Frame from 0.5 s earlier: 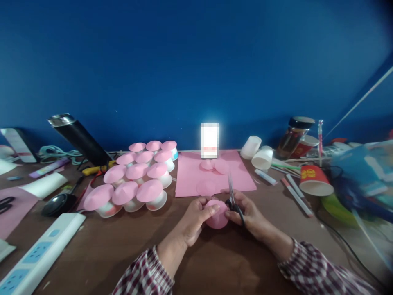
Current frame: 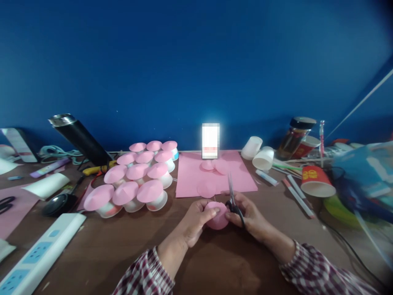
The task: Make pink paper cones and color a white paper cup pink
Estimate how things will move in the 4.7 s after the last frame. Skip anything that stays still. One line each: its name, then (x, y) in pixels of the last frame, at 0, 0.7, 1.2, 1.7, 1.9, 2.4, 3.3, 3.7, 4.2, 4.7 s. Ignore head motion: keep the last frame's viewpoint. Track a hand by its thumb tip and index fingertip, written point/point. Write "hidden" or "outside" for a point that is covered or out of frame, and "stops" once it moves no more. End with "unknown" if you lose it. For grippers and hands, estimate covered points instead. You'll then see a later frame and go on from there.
black-handled scissors: (233, 201) (234, 199) (234, 196) (239, 191) (240, 190) (234, 196) (231, 198) stops
pink paper circle: (217, 215) (213, 207) (219, 217) (230, 242) (230, 241) (227, 228) (227, 226) stops
left hand: (222, 208)/(224, 208) (213, 200)/(216, 201) (218, 213)/(219, 215) (232, 244)/(235, 244) (231, 241)/(232, 240) (227, 227)/(226, 226) (226, 224)/(226, 224) (225, 221)/(224, 220) (225, 219)/(224, 220) (225, 218)/(224, 220)
right hand: (225, 214)/(222, 194) (228, 205)/(235, 199) (230, 204)/(234, 194) (236, 198)/(235, 187) (244, 197)/(243, 192) (228, 202)/(228, 193) (227, 203)/(227, 194) stops

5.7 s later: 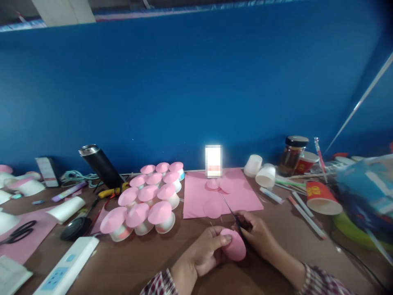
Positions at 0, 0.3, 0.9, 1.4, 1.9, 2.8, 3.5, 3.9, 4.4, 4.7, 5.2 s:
left hand: (232, 237)/(233, 241) (233, 237)/(234, 240) (231, 241)/(231, 237) (231, 240)/(229, 237) (232, 240)/(230, 235) stops

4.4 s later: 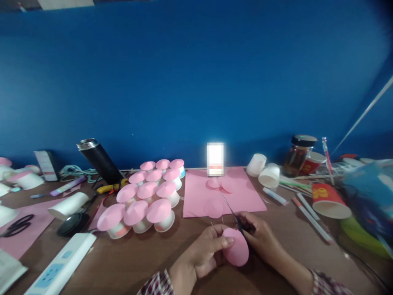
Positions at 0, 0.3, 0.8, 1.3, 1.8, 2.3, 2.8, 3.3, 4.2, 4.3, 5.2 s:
black-handled scissors: (236, 218) (236, 218) (236, 218) (236, 218) (236, 218) (236, 218) (236, 218) (236, 218) (233, 228) (233, 228) (232, 232)
pink paper circle: (235, 247) (235, 247) (235, 247) (236, 246) (237, 246) (236, 246) (236, 246) (232, 241) (211, 223) (211, 224) (214, 224)
left hand: (235, 241)/(233, 236) (235, 242)/(232, 236) (235, 244)/(232, 235) (236, 245)/(232, 235) (237, 248)/(233, 236) (238, 247)/(234, 236) (237, 246)/(232, 236) (232, 239)/(230, 233) (214, 218)/(213, 214) stops
right hand: (240, 228)/(233, 218) (239, 227)/(233, 218) (239, 227)/(233, 219) (239, 228)/(233, 218) (238, 227)/(233, 218) (239, 228)/(232, 218) (239, 227)/(233, 217) (238, 227)/(232, 219) (234, 240)/(224, 228) (234, 240)/(223, 229) (232, 245)/(222, 235)

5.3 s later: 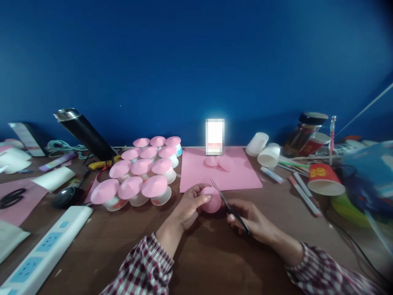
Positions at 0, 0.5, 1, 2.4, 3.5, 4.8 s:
left hand: (212, 196)/(212, 189) (213, 196)/(212, 189) (213, 196)/(212, 190) (213, 196)/(212, 189) (212, 196)/(211, 188) (211, 194)/(207, 183)

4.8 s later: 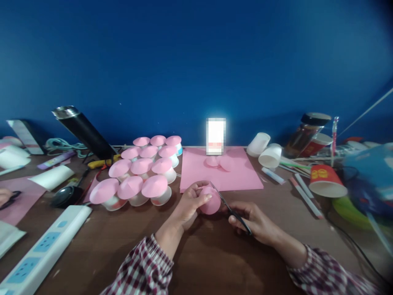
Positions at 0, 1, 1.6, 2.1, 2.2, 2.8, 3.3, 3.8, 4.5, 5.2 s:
black-handled scissors: (230, 208) (229, 209) (233, 202) (249, 192) (251, 188) (249, 188) (246, 189) (247, 191) (239, 196) (243, 195)
pink paper circle: (209, 200) (208, 200) (208, 193) (208, 191) (210, 191) (213, 163) stops
pink paper circle: hidden hidden hidden hidden hidden (214, 185) (212, 187) (223, 189) (225, 213) (222, 207)
left hand: (212, 195)/(208, 183) (211, 194)/(207, 182) (204, 187)/(204, 179) (205, 187)/(202, 180) (209, 186)/(204, 178) (214, 167)/(214, 165) (214, 189)/(212, 179) (221, 186)/(213, 175) (232, 206)/(225, 191) (230, 207)/(223, 192)
right hand: (228, 217)/(221, 214) (227, 218)/(222, 216) (232, 208)/(225, 205) (243, 195)/(241, 188) (245, 191)/(242, 185) (242, 194)/(240, 186) (239, 197)/(238, 188) (235, 204)/(236, 185) (235, 210)/(230, 185) (238, 201)/(233, 186)

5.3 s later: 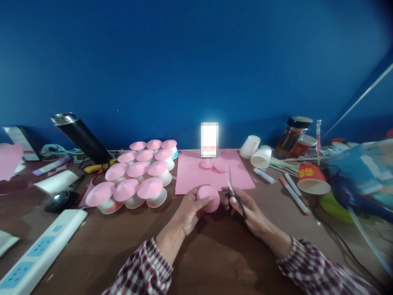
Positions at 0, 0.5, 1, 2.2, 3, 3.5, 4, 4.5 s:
black-handled scissors: (233, 193) (222, 204) stops
pink paper circle: (208, 199) (201, 194) (201, 192) (206, 195) stops
left hand: (213, 197)/(210, 187) (204, 189)/(203, 186) stops
right hand: (230, 199)/(222, 191) (220, 215)/(214, 204) (221, 213)/(214, 204) (222, 215)/(222, 219) (222, 213)/(213, 210) stops

